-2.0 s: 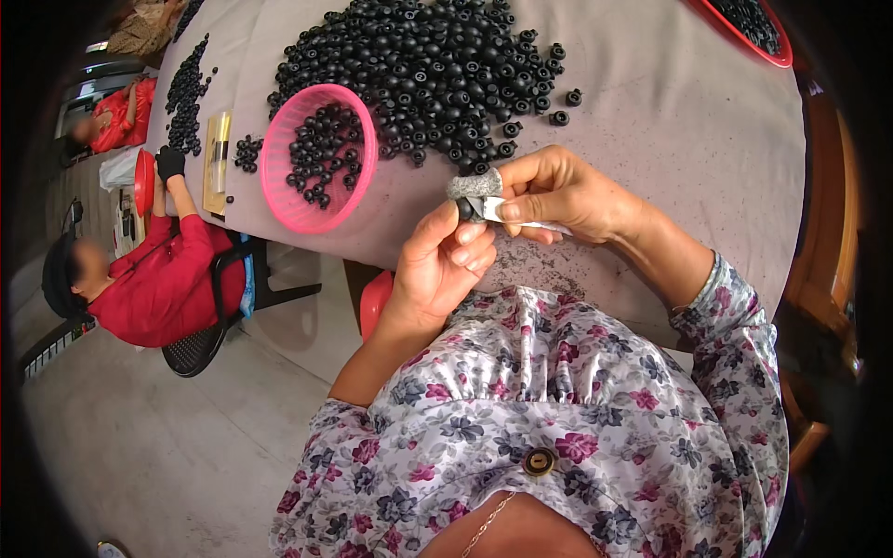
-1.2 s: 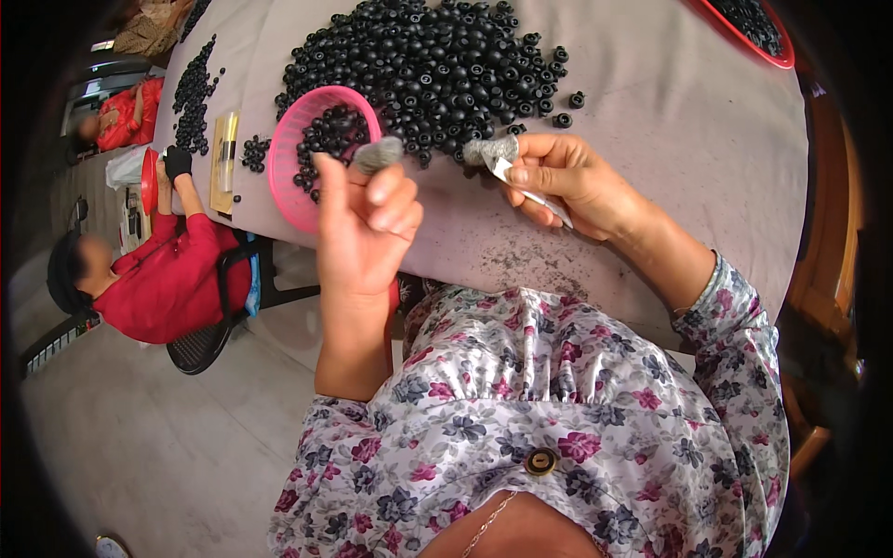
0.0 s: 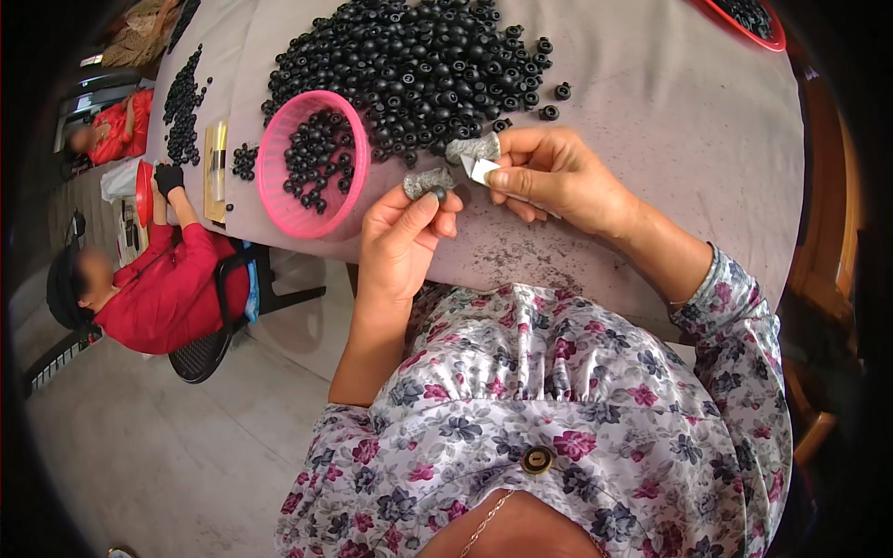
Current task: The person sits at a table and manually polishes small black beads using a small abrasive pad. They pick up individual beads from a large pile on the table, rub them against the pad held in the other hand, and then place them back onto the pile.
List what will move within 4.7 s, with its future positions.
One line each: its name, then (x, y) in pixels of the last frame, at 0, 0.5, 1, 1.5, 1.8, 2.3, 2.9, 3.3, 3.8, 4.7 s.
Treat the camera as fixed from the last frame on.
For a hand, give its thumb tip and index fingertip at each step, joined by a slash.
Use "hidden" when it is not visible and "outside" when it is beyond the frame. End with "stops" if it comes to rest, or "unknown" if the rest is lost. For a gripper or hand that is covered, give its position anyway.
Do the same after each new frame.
small metal blade with white handle: (502, 181) (499, 221) (496, 217) (496, 213) (498, 216) (497, 216) (494, 216) (499, 218) (500, 217) (524, 153)
small black bead: (438, 194) (457, 203) (457, 201) (459, 202) (458, 200) (457, 202) (457, 204) (455, 204) (457, 205) hidden
left hand: (424, 197)/(439, 184) (430, 200)/(454, 208) (430, 195)/(453, 203) (437, 197)/(466, 199) (433, 195)/(461, 197) (433, 197)/(462, 199) (433, 199)/(464, 201) (429, 198)/(461, 200) (434, 201)/(467, 198) (483, 171)/(460, 171)
right hand: (491, 177)/(486, 184) (494, 224)/(463, 211) (495, 221)/(464, 210) (497, 219)/(471, 214) (501, 222)/(474, 212) (498, 220)/(468, 209) (494, 216)/(471, 213) (494, 221)/(468, 211) (493, 220)/(470, 212) (512, 127)/(497, 131)

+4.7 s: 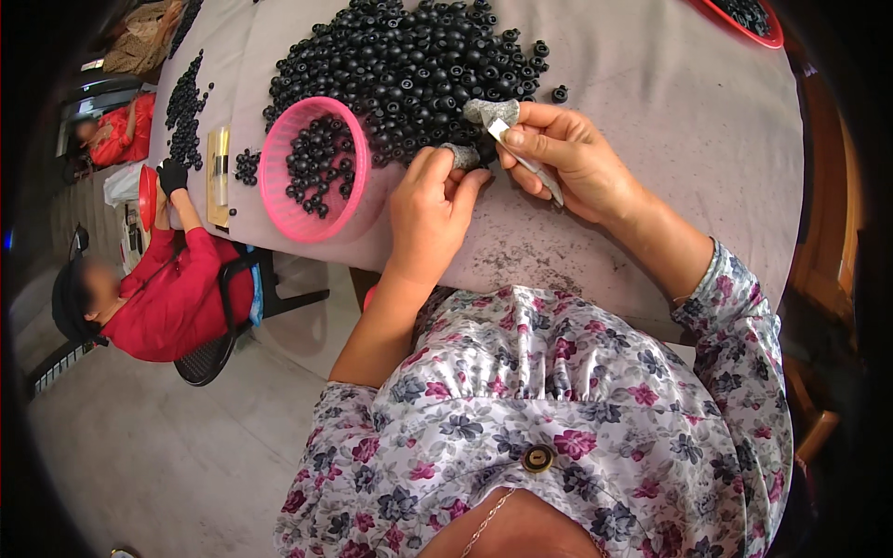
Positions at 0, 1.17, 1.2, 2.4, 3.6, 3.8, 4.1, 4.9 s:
small metal blade with white handle: (523, 156) (521, 162) (521, 162) (501, 212) (503, 209) (503, 209) (512, 193) (521, 171)
small black bead: (480, 159) (486, 201) (487, 203) (457, 200) (463, 210) (461, 205) (421, 191) hidden
left hand: (483, 174)/(461, 174) (493, 210)/(470, 207) (494, 212)/(472, 208) (433, 189)/(465, 194) (436, 198)/(465, 209) (433, 194)/(466, 199) (384, 180)/(420, 191) (462, 171)/(442, 175)
right hand: (511, 131)/(496, 135) (503, 138)/(493, 145) (503, 139)/(493, 146) (493, 220)/(470, 207) (492, 209)/(476, 210) (493, 211)/(468, 206) (494, 185)/(483, 188) (503, 149)/(499, 162)

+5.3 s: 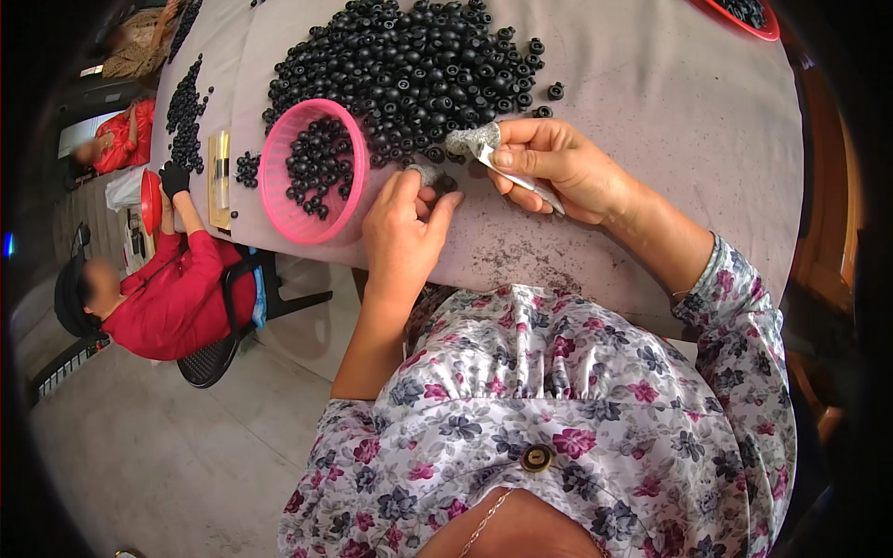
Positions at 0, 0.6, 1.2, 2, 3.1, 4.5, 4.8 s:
small metal blade with white handle: (516, 174) (516, 177) (493, 200) (492, 208) stops
small black bead: (445, 184) (456, 169) (450, 176) (453, 188) (453, 189) (457, 201) (453, 198)
left hand: (454, 196)/(426, 195) (467, 180)/(436, 177) (428, 166)/(448, 173) (429, 173)/(460, 173) (429, 182)/(455, 187) (432, 197)/(462, 195) (430, 189)/(460, 188)
right hand: (493, 154)/(488, 165) (494, 157)/(492, 169) (482, 203)/(473, 190) (482, 215)/(452, 184) (487, 212)/(459, 196) (487, 203)/(469, 205) (487, 210)/(463, 205)

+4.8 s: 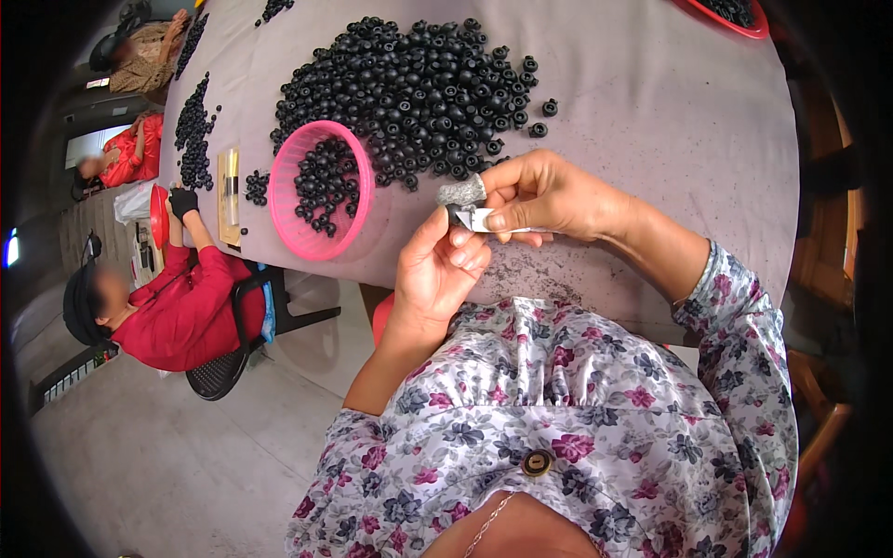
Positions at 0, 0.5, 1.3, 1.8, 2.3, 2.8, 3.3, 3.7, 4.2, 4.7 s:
small metal blade with white handle: (500, 220) (503, 209) (513, 187) (513, 187) (507, 202) (499, 220) stops
small black bead: (456, 213) (433, 213) hidden hidden hidden hidden hidden hidden hidden hidden
small black bead: hidden hidden (444, 176) (448, 183) (437, 196) (459, 204) stops
left hand: (434, 206)/(462, 204) (395, 202)/(432, 206) (446, 187)/(430, 188) (454, 193)/(435, 188) (417, 190)/(441, 194) (429, 192)/(458, 209) stops
right hand: (488, 225)/(465, 220) (490, 205)/(480, 209) (496, 166)/(494, 180) (495, 169)/(492, 181) (490, 193)/(482, 197) (489, 221)/(467, 214) (490, 218)/(475, 220) (492, 217)/(475, 217) (492, 223)/(470, 211) (493, 225)/(470, 213)

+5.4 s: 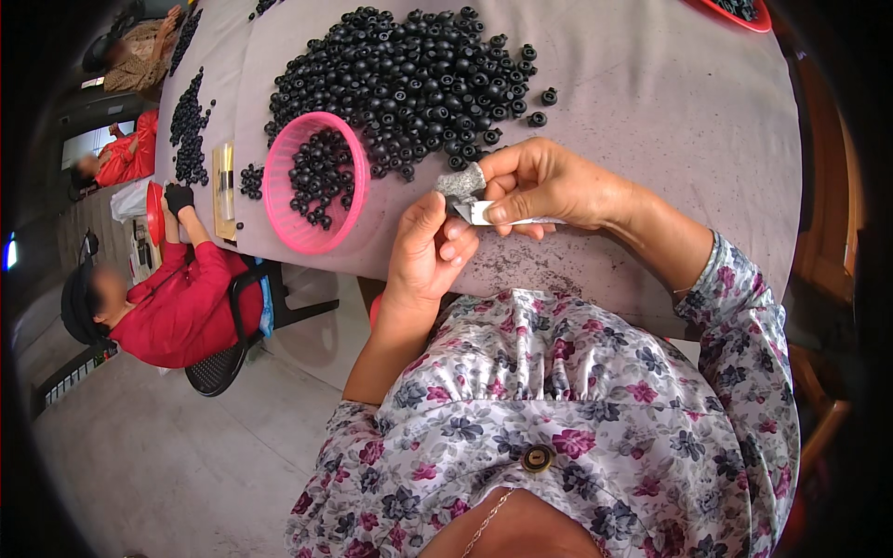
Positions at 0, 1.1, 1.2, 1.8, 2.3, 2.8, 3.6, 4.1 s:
small metal blade with white handle: (500, 213) (500, 209) (501, 209) (503, 189) stops
small black bead: (407, 172) (407, 172) (407, 172) (407, 172) (406, 175) (416, 188) (427, 190) (435, 185)
left hand: (424, 189)/(466, 194) (426, 194)/(463, 203) (427, 193)/(466, 203) (348, 177)/(377, 178) (428, 188)/(401, 199) (427, 192)/(405, 203) (436, 191)/(421, 199) (431, 187)/(437, 191)
right hand: (492, 221)/(467, 205) (489, 210)/(474, 211) (488, 208)/(477, 212) (488, 179)/(484, 187) (484, 182)/(473, 189) (483, 183)/(472, 190) (482, 183)/(476, 192) (484, 186)/(465, 181)

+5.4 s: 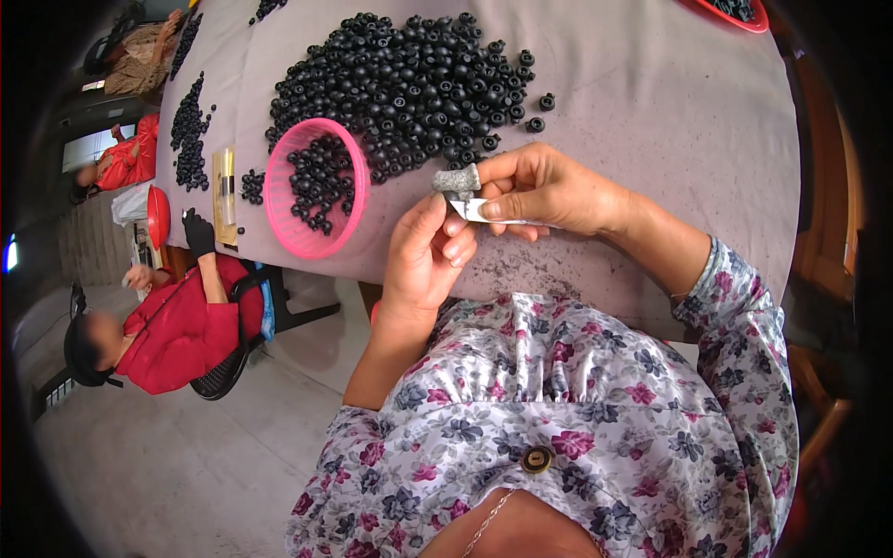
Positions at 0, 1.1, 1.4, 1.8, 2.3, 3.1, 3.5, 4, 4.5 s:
small metal blade with white handle: (495, 212) (499, 215) (499, 214) (506, 204) (517, 179) (511, 181) (504, 190) (503, 185) (493, 201)
left hand: (429, 192)/(459, 194) (432, 195)/(459, 202) (432, 200)/(458, 201) (413, 199)/(444, 209) (448, 174)/(434, 181) (463, 183)/(444, 184) (453, 170)/(439, 176) (455, 171)/(439, 176) (421, 171)/(435, 176)
right hand: (484, 213)/(466, 216) (489, 215)/(464, 211) (487, 212)/(467, 213) (485, 192)/(481, 203) (497, 156)/(493, 167) (492, 161)/(490, 175) (485, 177)/(480, 186) (487, 179)/(486, 188) (481, 201)/(468, 188)

